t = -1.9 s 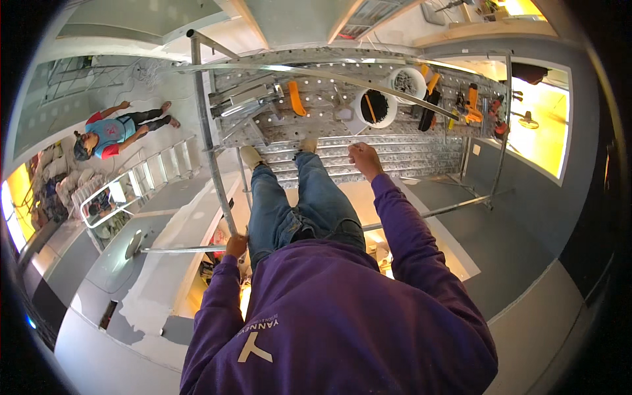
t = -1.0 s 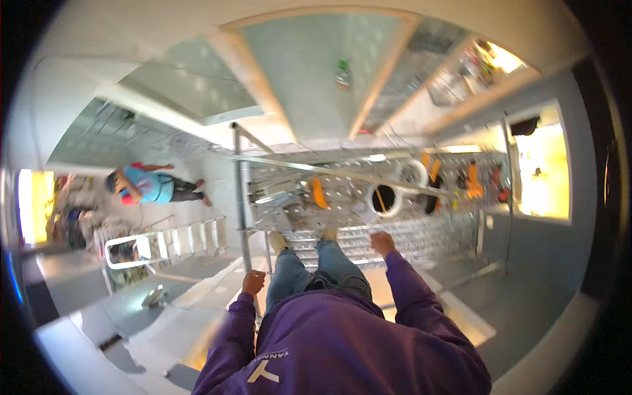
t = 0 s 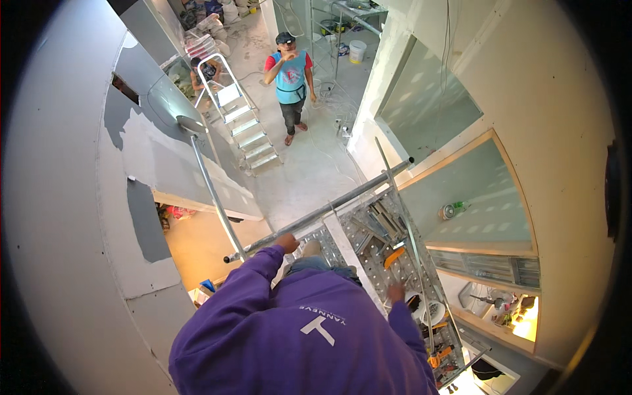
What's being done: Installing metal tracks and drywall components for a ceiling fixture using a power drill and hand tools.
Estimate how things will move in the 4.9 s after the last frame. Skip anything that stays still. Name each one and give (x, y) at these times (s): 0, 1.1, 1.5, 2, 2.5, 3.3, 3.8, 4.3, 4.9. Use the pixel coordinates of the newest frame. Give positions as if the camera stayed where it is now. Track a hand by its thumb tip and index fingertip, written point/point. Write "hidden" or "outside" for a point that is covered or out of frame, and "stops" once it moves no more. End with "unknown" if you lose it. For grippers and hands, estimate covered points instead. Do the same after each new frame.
left hand: (305, 245)/(298, 247) (322, 241)/(317, 242) (309, 237)/(305, 238) (300, 242)/(299, 241) (342, 270)/(338, 267) (336, 300)/(331, 296) (387, 311)/(382, 306) (354, 283)/(347, 281) (354, 271)/(349, 269)
right hand: (395, 288)/(399, 285) (334, 353)/(334, 354) (332, 342)/(330, 342) (339, 346)/(340, 345) (402, 345)/(400, 346) (387, 340)/(383, 340) (376, 372)/(373, 371) (383, 369)/(379, 368) (392, 364)/(387, 364)

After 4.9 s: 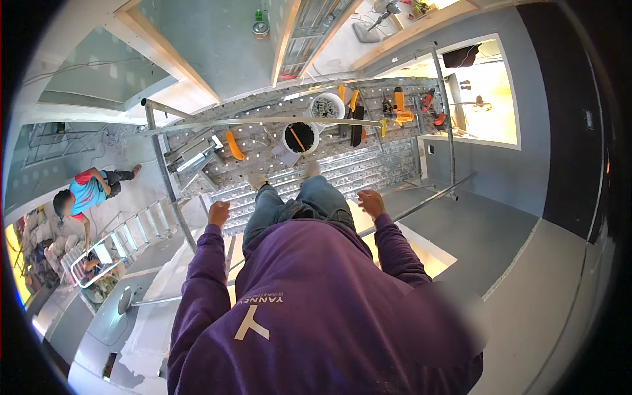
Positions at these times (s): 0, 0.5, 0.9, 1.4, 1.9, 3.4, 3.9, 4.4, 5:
left hand: (229, 203)/(228, 206) (259, 200)/(259, 204) (278, 220)/(276, 224) (304, 182)/(299, 181) (307, 138)/(302, 132) (586, 158)/(585, 160) unknown
right hand: (359, 192)/(359, 195) (384, 172)/(382, 174) (384, 160)/(383, 161) (367, 164)/(365, 165) (393, 206)/(390, 206) (519, 279)/(519, 278) unknown

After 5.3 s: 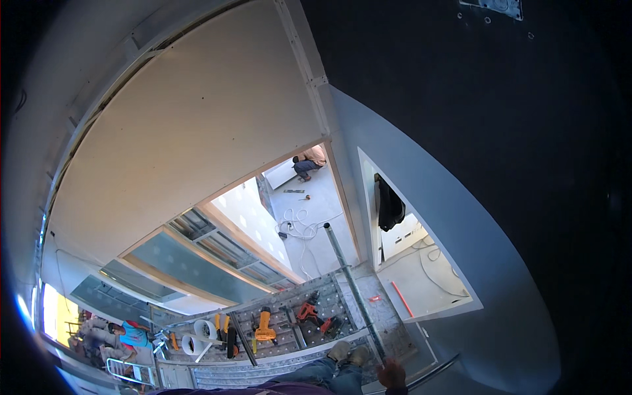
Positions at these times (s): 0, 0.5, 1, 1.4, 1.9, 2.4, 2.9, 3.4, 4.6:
left hand: (332, 374)/(326, 375) (322, 377)/(318, 377) (315, 374)/(315, 376) (314, 370)/(315, 372) (312, 366)/(313, 369) (316, 372)/(318, 374) (316, 372)/(319, 373) (316, 373)/(319, 371) (309, 368)/(311, 367)
right hand: (379, 367)/(388, 361) (384, 371)/(389, 373) (376, 365)/(385, 360) (369, 364)/(378, 357) (363, 364)/(374, 357) (367, 364)/(378, 356) (366, 362)/(376, 354) stops

